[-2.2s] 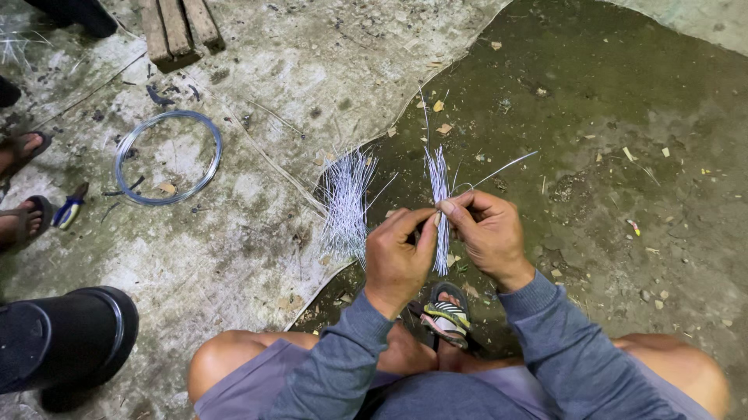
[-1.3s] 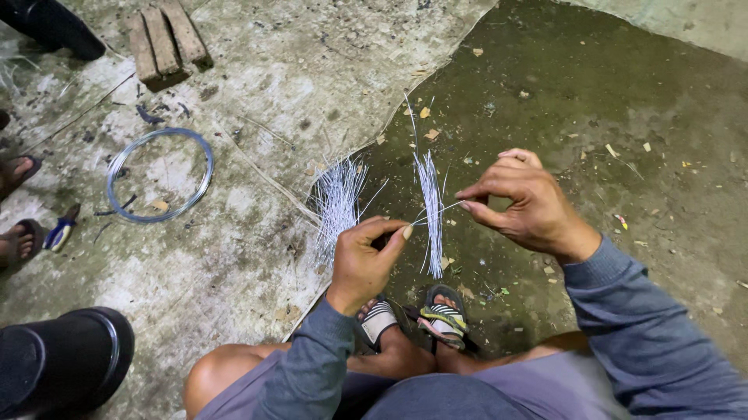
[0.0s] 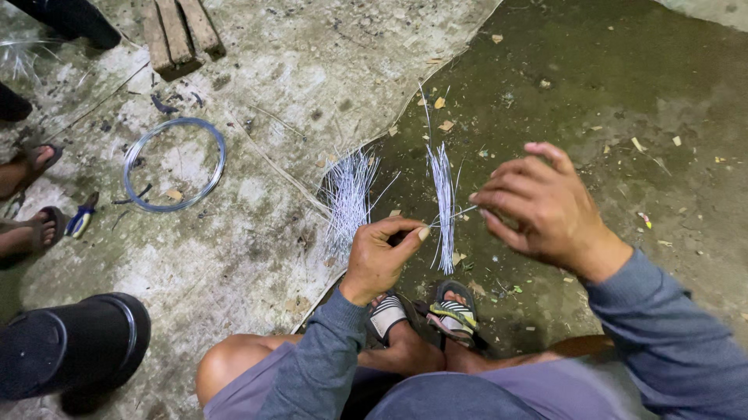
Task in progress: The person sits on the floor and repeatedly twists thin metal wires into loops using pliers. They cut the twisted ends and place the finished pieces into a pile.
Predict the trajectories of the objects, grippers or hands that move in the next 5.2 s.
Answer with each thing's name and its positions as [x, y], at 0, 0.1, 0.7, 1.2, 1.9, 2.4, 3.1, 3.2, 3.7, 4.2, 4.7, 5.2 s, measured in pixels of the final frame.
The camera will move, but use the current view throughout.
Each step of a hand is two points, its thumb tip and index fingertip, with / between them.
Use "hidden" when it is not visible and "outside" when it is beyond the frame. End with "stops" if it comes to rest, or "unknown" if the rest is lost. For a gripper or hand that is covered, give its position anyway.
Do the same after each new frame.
thin metal wire strands with a loop: [444, 219] [442, 222] [449, 235] [455, 252] [456, 262] [455, 269] [447, 273] [455, 281] [437, 269] [446, 272] [451, 275] [443, 287]
left hand: [425, 232]/[425, 227] [423, 236]/[427, 230] [432, 242]/[433, 233] [437, 256]/[438, 249] [440, 264]/[443, 255] [443, 268]/[443, 262] [435, 282]/[441, 271] [441, 289]/[445, 280] [429, 265]/[429, 259] [429, 282]/[436, 270] [434, 283]/[436, 277] [426, 293]/[438, 277]
right hand: [485, 213]/[478, 199] [479, 220]/[471, 207] [456, 293]/[449, 268] [456, 270]/[440, 266] [477, 300]/[463, 285] [472, 308]/[461, 298] [485, 287]/[475, 273] [476, 264]/[464, 261] [450, 298]/[438, 301] [470, 282]/[469, 269] [468, 244]/[451, 243] [475, 290]/[482, 301]

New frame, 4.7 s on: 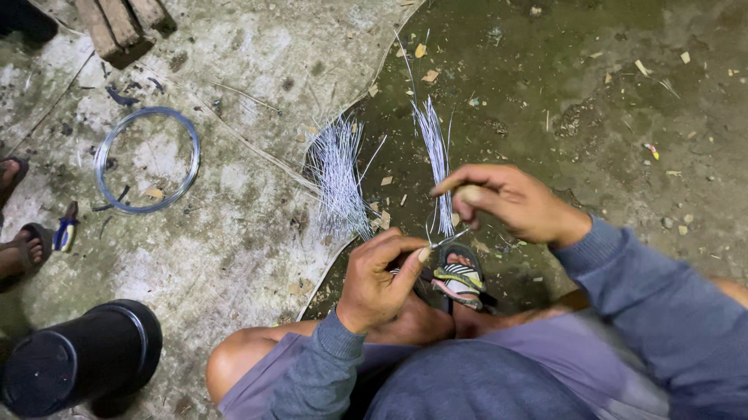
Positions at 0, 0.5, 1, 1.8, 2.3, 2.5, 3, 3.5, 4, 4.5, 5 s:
pliers with yellow-green and pink handles: [456, 287] [456, 287] [449, 289] [443, 290] [430, 244] [419, 245] [416, 247] [432, 239] [444, 264] [449, 298] [444, 258]
thin metal wire strands with a loop: [442, 241] [436, 251] [404, 252] [369, 257] [382, 230] [387, 222] [386, 221] [368, 216] [359, 216] [360, 222] [375, 218]
left hand: [424, 253]/[425, 246] [418, 260]/[429, 243] [415, 251]/[419, 248] [375, 259]/[375, 253] [396, 254]/[395, 242] [403, 257]/[402, 266] [412, 262]/[411, 270] [391, 252]/[386, 230] [391, 249]/[382, 231] [384, 257]/[377, 239] [391, 257]/[387, 237]
right hand: [457, 205]/[438, 205] [470, 249]/[478, 259] [421, 266]/[422, 258] [452, 304]/[460, 290] [469, 268]/[459, 240] [461, 268]/[449, 238] [460, 267]/[448, 244] [473, 261]/[462, 230] [452, 299]/[445, 255] [475, 310]/[441, 297] [476, 274]/[473, 256]

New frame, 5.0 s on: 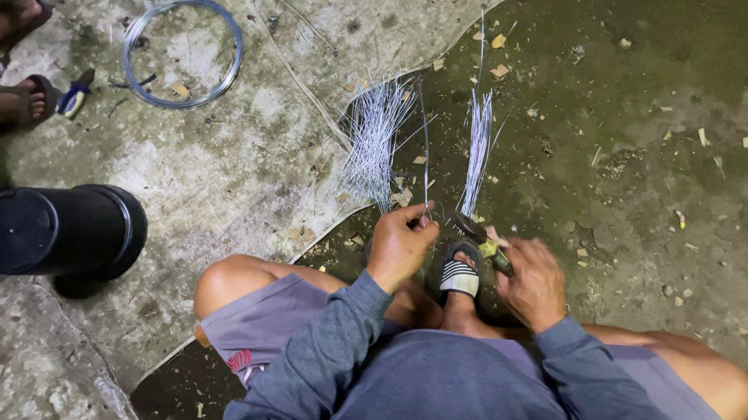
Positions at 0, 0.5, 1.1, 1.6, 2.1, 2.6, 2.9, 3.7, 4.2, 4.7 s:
pliers with yellow-green and pink handles: [484, 241] [465, 218] [470, 226] [481, 238] [533, 282] [493, 263] [493, 260] [490, 262] [490, 265] [490, 270]
thin metal wire strands with a loop: [427, 181] [439, 180] [444, 183] [466, 143] [499, 153] [522, 163] [521, 169] [506, 176] [513, 179] [511, 196]
left hand: [432, 224]/[431, 204] [442, 230]/[438, 233] [447, 233]/[444, 236] [433, 204]/[431, 190] [425, 222]/[432, 198] [439, 226]/[442, 207] [448, 226]/[447, 212] [450, 223]/[451, 224] [449, 224]/[458, 233] [450, 229]/[462, 244]
right hand: [500, 267]/[504, 249] [487, 245]/[490, 213] [482, 251]/[490, 231] [473, 267]/[464, 254] [504, 296]/[501, 269] [486, 294]/[475, 271] [483, 289]/[477, 265] [478, 291]/[476, 266] [475, 292]/[475, 281] [472, 295]/[475, 273]

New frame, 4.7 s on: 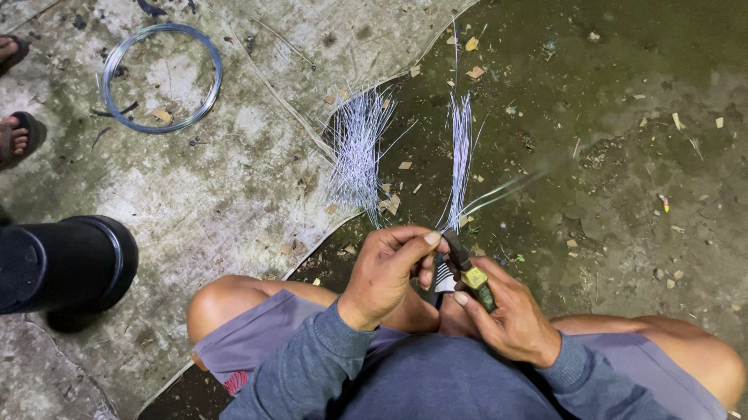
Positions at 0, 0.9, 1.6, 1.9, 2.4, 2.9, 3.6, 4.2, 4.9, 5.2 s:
pliers with yellow-green and pink handles: [471, 274] [471, 277] [435, 284] [453, 288] stops
thin metal wire strands with a loop: [482, 202] [493, 192] [461, 173] [485, 185] [461, 158] [462, 69] stops
thin metal wire strands with a loop: hidden hidden hidden hidden hidden hidden hidden [495, 220] [508, 219] [512, 231]
left hand: [432, 236]/[445, 250] [434, 246]/[449, 258] [422, 241]/[427, 234] [431, 260]/[432, 254] [430, 270]/[422, 255] [402, 239]/[400, 226] [392, 232]/[391, 230] [386, 234]/[397, 218] [361, 221]/[366, 205] [349, 203]/[354, 190]
right hand: [460, 299]/[462, 277] [467, 295]/[462, 269] [441, 289]/[442, 275] [442, 249]/[436, 251] [451, 225]/[448, 231] [484, 160]/[484, 164] [459, 245]/[463, 249] [490, 251]/[494, 239] [515, 223]/[512, 218] [522, 228]/[521, 219]

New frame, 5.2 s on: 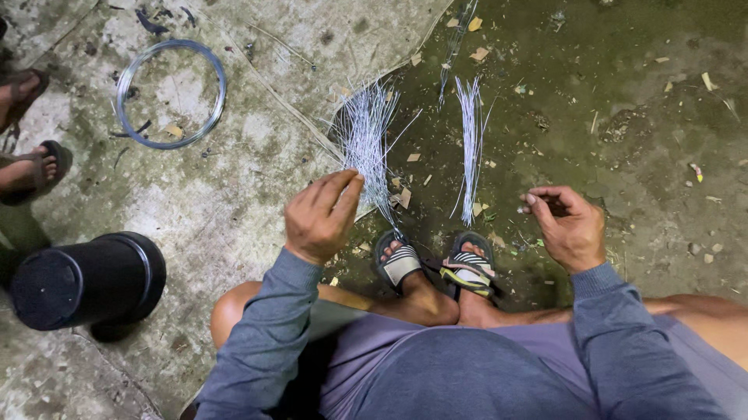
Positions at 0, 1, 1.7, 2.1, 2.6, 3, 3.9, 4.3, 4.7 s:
thin metal wire strands with a loop: [525, 204] [517, 215] [466, 189] [488, 185] [497, 167] [537, 117] [525, 118] stops
left hand: [353, 191]/[356, 178] [405, 216]/[401, 216] [452, 166]/[460, 142] [483, 191]/[499, 167] [484, 186]/[502, 178] [482, 181]/[508, 185] [483, 170]/[510, 171] [474, 171]/[501, 172] [469, 174]/[496, 176]
right hand: [534, 199]/[533, 191] [526, 222]/[527, 211] [475, 200]/[473, 188] [493, 192]/[494, 181] [522, 145]/[514, 141] [605, 25]/[601, 35] [600, 9]/outside [582, 6]/[583, 13] outside

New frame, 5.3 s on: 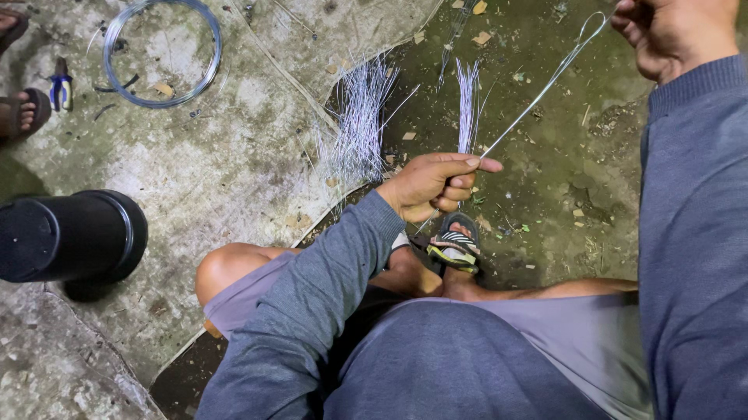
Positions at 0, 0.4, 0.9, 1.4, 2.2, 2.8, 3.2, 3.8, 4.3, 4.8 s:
thin metal wire strands with a loop: [528, 110] [528, 111] [523, 103] [520, 130] [518, 130] [518, 136] [517, 145] [509, 150] [484, 146] [486, 163]
left hand: [473, 162]/[497, 169] [471, 166]/[493, 174] [458, 180]/[471, 191] [427, 193]/[437, 198] [489, 150]/[487, 146] [485, 157]/[488, 144] [482, 165]/[485, 150] [477, 167]/[481, 152] [468, 161]/[470, 151] [467, 176]/[472, 167]
right hand: outside outside [628, 5]/[602, 10] [565, 96]/[552, 101] [499, 141]/[491, 141] [497, 148]/[494, 161] [551, 134]/[565, 117] [541, 148]/[548, 134] [507, 189]/[493, 151] [503, 138]/[490, 127]

